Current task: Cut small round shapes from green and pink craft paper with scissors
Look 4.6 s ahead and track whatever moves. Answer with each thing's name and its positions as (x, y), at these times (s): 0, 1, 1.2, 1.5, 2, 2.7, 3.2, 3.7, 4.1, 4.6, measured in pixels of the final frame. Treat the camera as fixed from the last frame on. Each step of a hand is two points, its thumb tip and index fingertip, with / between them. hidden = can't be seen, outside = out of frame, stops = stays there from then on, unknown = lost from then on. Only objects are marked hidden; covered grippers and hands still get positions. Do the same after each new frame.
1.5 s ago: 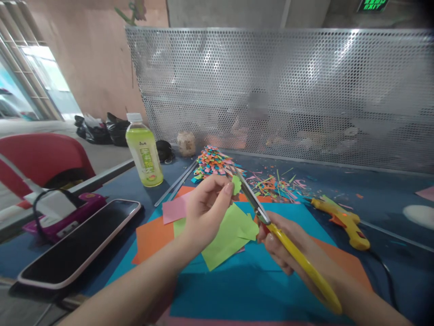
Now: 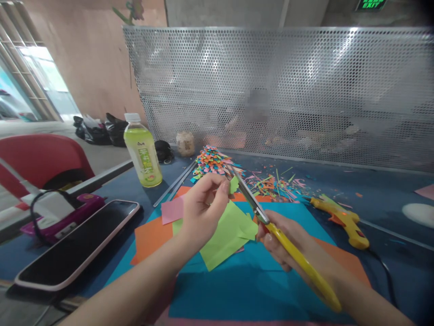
small round green paper piece: (234, 185) (227, 184) (228, 184) (229, 185) (230, 185) (236, 189) (236, 192) stops
left hand: (227, 182)/(229, 192) (219, 175)/(222, 186) (220, 175)/(220, 187) (223, 177)/(220, 193) (223, 177)/(216, 197) (233, 192)/(231, 204) (233, 191)/(231, 206) (233, 193)/(231, 207) stops
right hand: (257, 231)/(259, 238) (255, 235)/(261, 241) (254, 237)/(259, 241) (256, 236)/(257, 242) (256, 235)/(258, 242) (255, 236)/(261, 242) (255, 237)/(266, 246) (258, 239)/(266, 248) (260, 237)/(266, 249) (258, 242)/(266, 252)

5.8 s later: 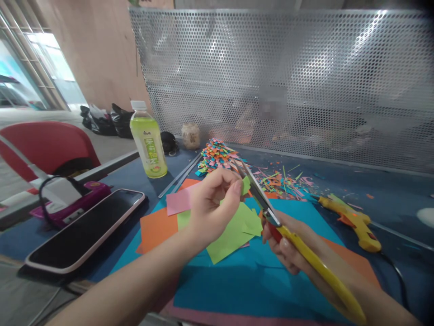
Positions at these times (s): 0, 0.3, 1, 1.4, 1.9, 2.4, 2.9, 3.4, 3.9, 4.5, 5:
scissors with yellow and red handles: (285, 233) (285, 233) (284, 233) (288, 232) (288, 231) (290, 232) (290, 231) (288, 233) (286, 216) (286, 228) (286, 228)
small round green paper piece: (245, 185) (243, 184) (240, 183) (247, 183) (249, 184) (246, 182) (242, 181) (237, 179) (242, 176) (240, 179) (226, 171)
left hand: (241, 183)/(239, 198) (236, 178)/(237, 193) (233, 174)/(234, 188) (243, 183)/(241, 198) (247, 186)/(244, 197) (240, 179)/(240, 191) (235, 173)/(237, 186) (231, 166)/(231, 181) (241, 167)/(238, 179) (240, 173)/(236, 184) (226, 164)/(225, 178)
right hand: (270, 232)/(276, 244) (270, 233)/(273, 243) (264, 233)/(268, 241) (268, 232)/(269, 240) (265, 233)/(273, 239) (269, 229)/(271, 240) (269, 227)/(270, 238) (269, 232)/(267, 241) (270, 206)/(282, 212) (257, 218)/(250, 215) (224, 220)/(221, 220)

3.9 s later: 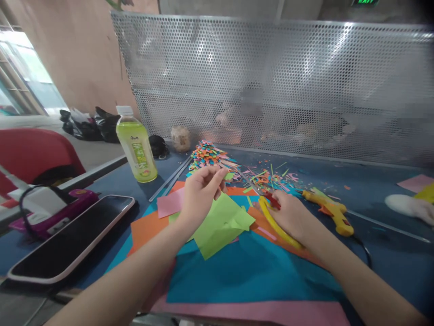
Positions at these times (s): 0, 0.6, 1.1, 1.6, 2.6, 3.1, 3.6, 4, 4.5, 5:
scissors with yellow and red handles: (269, 211) (271, 224) stops
small round green paper piece: (229, 177) (228, 179) (214, 173) hidden hidden (230, 177) (234, 181) (238, 184) (243, 188) (242, 189)
left hand: (227, 168)/(225, 179) (227, 173)/(224, 184) (215, 166)/(214, 179) (215, 171)/(213, 184) (221, 170)/(220, 166) (231, 179)/(231, 175) (236, 179)/(235, 178) (241, 185)/(241, 184) (242, 185)/(240, 194) (244, 185)/(241, 184)
right hand: (257, 203)/(268, 208) (246, 215)/(240, 213) (213, 219)/(211, 219) (205, 238)/(206, 242) unknown

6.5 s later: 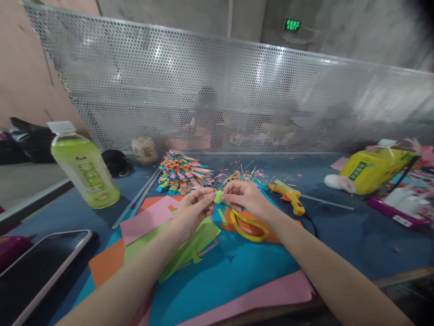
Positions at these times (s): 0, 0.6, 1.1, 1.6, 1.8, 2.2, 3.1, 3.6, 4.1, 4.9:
small round green paper piece: (218, 197) (219, 198) (218, 201) (220, 201) (221, 204) (223, 207) (228, 204) (226, 202) (217, 223) (214, 229)
left hand: (217, 195)/(214, 193) (218, 196)/(214, 196) (220, 200)/(215, 200) (220, 201)/(215, 201) (218, 202)/(215, 203) (213, 198)/(212, 202) (220, 216)/(215, 207) unknown
right hand: (221, 197)/(225, 196) (222, 198)/(226, 199) (219, 202)/(224, 201) (218, 202)/(226, 202) (221, 202)/(228, 203) (222, 202)/(226, 205) (227, 201)/(226, 195) (226, 200)/(224, 194) (218, 218)/(220, 219) (230, 206)/(221, 208)

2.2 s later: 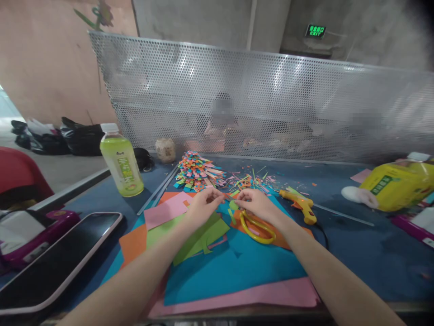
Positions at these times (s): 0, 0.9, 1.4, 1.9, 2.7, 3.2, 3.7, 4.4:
small round green paper piece: (233, 206) (238, 204) (237, 202) (227, 219) (224, 225) stops
green paper sheet: (199, 238) (199, 238) (199, 238) (199, 238) (199, 238) (199, 238) (199, 238) (207, 254)
small pink paper sheet: (167, 211) (167, 211) (167, 211) (167, 211) (167, 211) (171, 212) (176, 214) (187, 233)
left hand: (225, 196)/(224, 200) (231, 212)/(226, 204) unknown
right hand: (233, 201)/(236, 204) (238, 201)/(237, 195) (236, 199)/(235, 194) (229, 215)/(231, 216) (240, 205)/(232, 207) (235, 218)/(223, 208) (232, 210)/(220, 206) (227, 216)/(217, 214)

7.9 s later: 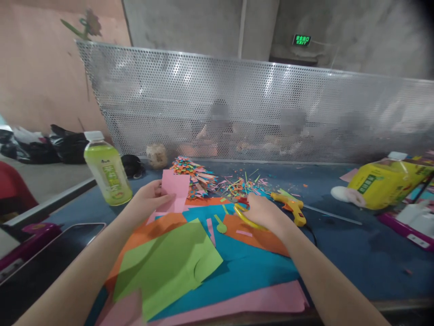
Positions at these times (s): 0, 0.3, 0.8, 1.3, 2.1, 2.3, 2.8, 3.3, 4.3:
scissors with yellow and red handles: (246, 211) (241, 201) (231, 211) (230, 213) stops
small pink paper sheet: hidden (173, 193) (179, 194) (182, 198) stops
right hand: (237, 210)/(247, 206) (231, 201)/(239, 197) (221, 215)/(230, 213) (219, 217)/(229, 217) (218, 218)/(227, 217) (218, 218)/(227, 216) (218, 219)/(228, 217) (218, 220)/(230, 220) (219, 219)/(237, 221)

